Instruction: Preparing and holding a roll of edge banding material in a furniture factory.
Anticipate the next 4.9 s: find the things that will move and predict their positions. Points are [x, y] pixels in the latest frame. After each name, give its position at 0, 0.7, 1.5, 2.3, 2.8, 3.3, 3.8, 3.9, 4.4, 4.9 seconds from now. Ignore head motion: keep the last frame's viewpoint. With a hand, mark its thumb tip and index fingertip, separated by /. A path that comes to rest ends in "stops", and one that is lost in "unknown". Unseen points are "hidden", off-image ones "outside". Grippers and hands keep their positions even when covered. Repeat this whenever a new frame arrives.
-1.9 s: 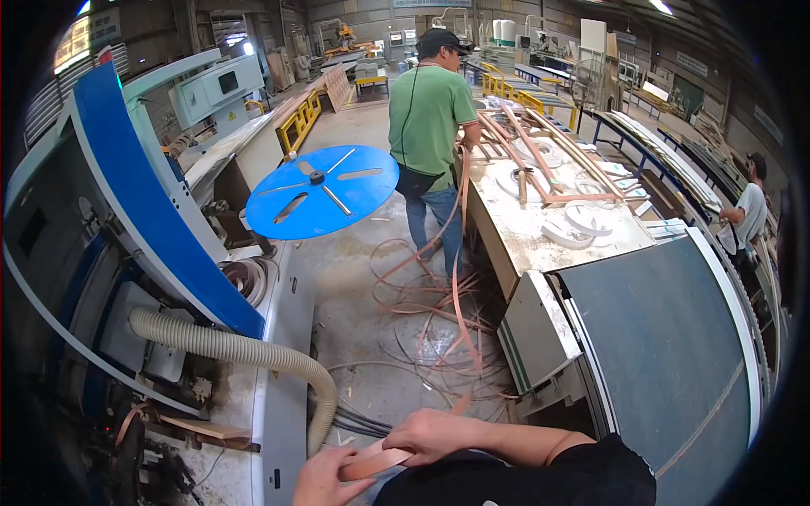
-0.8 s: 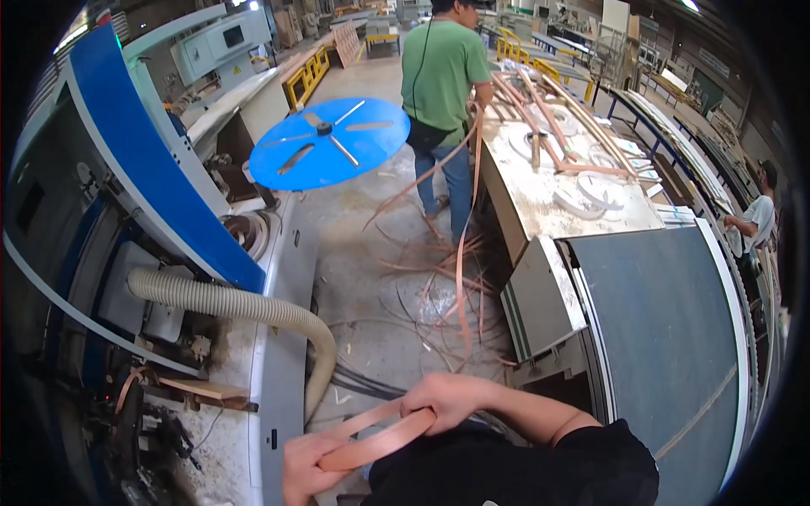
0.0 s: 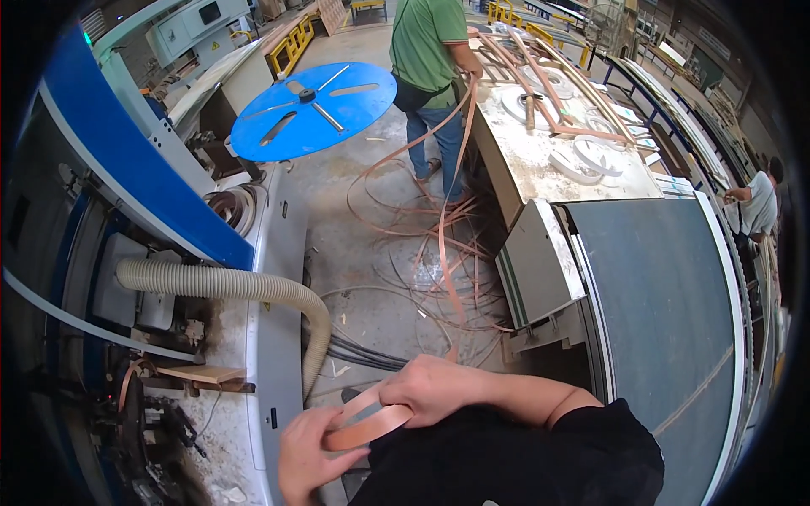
left hand: [368, 441]/[346, 422] [377, 457]/[359, 419] [376, 429]/[363, 411] [364, 438]/[351, 418] [387, 432]/[371, 411] [376, 436]/[354, 411] [342, 439]/[323, 419] [357, 442]/[335, 412] [353, 443]/[339, 436] [392, 442]/[375, 424]

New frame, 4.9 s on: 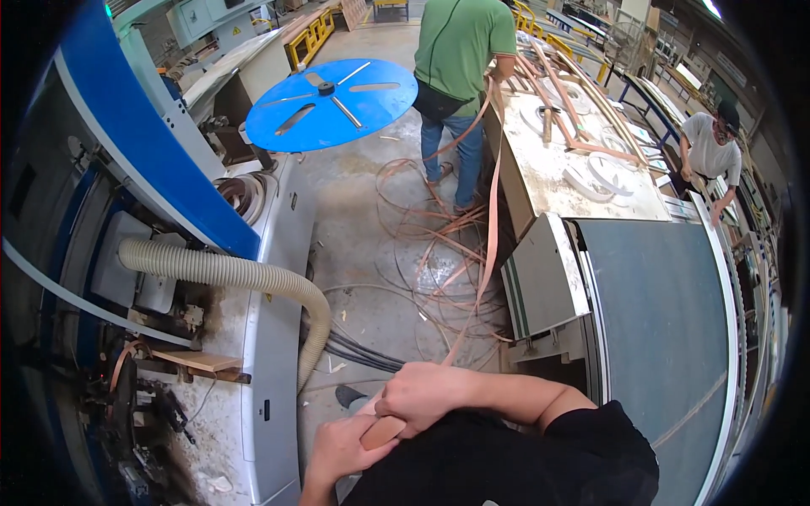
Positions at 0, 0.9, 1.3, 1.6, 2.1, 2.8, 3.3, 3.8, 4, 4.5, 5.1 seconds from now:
copper-pink edge banding roll: [381, 424] [379, 421] [365, 425] [366, 422] [324, 420] [296, 414] [298, 428] [293, 419] [285, 415] [295, 420] [300, 426]
left hand: [393, 446]/[377, 427] [382, 444]/[368, 425] [347, 460]/[336, 444] [364, 454]/[353, 439] [312, 450]/[303, 435] [284, 447]/[274, 437] [298, 447]/[295, 425] [280, 439]/[280, 418] [275, 438]/[275, 421] [279, 437]/[280, 420] [278, 437]/[283, 423]
right hand: [408, 429]/[398, 412] [393, 434]/[388, 418] [403, 433]/[398, 420] [383, 441]/[384, 428] [342, 448]/[340, 435] [330, 438]/[334, 425] [315, 444]/[321, 431] [323, 426]/[320, 415] [320, 425]/[317, 414] [324, 432]/[325, 421] [330, 437]/[328, 422]

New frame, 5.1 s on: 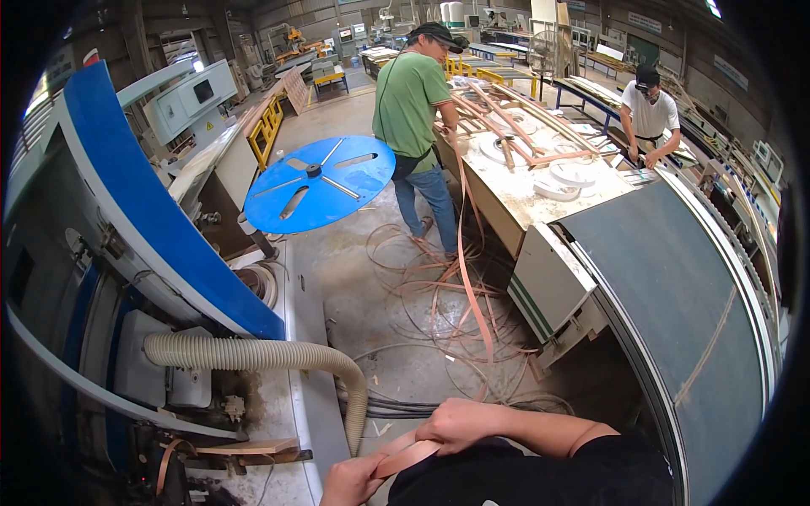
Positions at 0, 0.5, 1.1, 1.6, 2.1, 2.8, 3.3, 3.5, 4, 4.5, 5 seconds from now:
left hand: [385, 473]/[387, 457] [406, 471]/[400, 452] [393, 475]/[383, 454] [404, 461]/[397, 446] [414, 465]/[402, 445] [382, 476]/[380, 454] [383, 470]/[379, 452] [383, 472]/[379, 455] [413, 461]/[402, 444] [408, 468]/[401, 445] [397, 466]/[394, 447]
right hand: [437, 450]/[431, 438] [435, 457]/[420, 445] [441, 450]/[434, 439] [435, 449]/[424, 436] [432, 453]/[422, 443] [431, 457]/[402, 437] [425, 456]/[397, 433] [434, 456]/[412, 440] [429, 459]/[416, 444] [437, 455]/[431, 442] [436, 449]/[426, 436]

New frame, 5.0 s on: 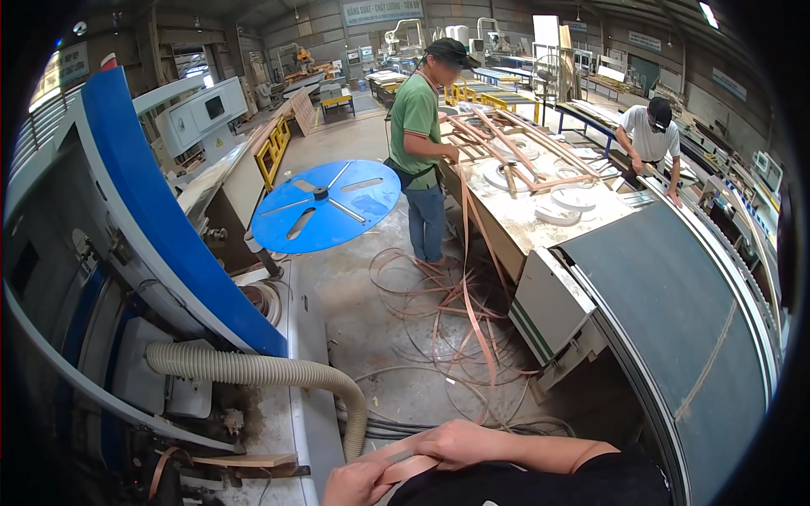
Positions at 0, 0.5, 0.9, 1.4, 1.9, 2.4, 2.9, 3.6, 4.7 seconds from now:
copper-pink edge banding roll: [404, 462] [397, 465] [408, 465] [396, 459] [397, 452] [405, 454] [414, 453] [409, 442] [422, 425]
left hand: [396, 482]/[394, 463] [384, 489]/[377, 475] [409, 481]/[404, 456] [389, 475]/[386, 451] [377, 480]/[380, 460] [397, 475]/[396, 449] [415, 468]/[412, 448] [425, 470]/[414, 460] [423, 442]/[416, 434]
right hand: [435, 465]/[425, 454] [435, 471]/[422, 459] [429, 469]/[417, 458] [434, 460]/[421, 452] [441, 458]/[428, 448] [436, 459]/[423, 448] [433, 458]/[427, 447] [437, 456]/[439, 447] [442, 431]/[441, 421]

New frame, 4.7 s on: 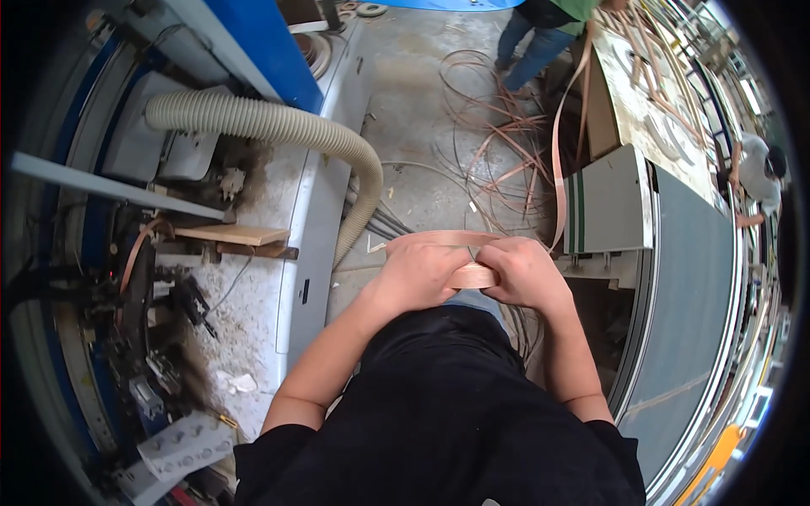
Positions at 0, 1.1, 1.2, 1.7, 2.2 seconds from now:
copper-pink edge banding roll: [466, 259] [440, 265] [441, 267] [439, 266] [486, 241]
left hand: [454, 281]/[453, 269] [434, 275]/[434, 255] [429, 276]/[432, 256] [431, 278]/[434, 255] [464, 266]/[462, 245]
right hand: [485, 279]/[492, 268] [454, 271]/[453, 259] [459, 274]/[457, 260] [456, 273]/[458, 261] [469, 258]/[471, 254]

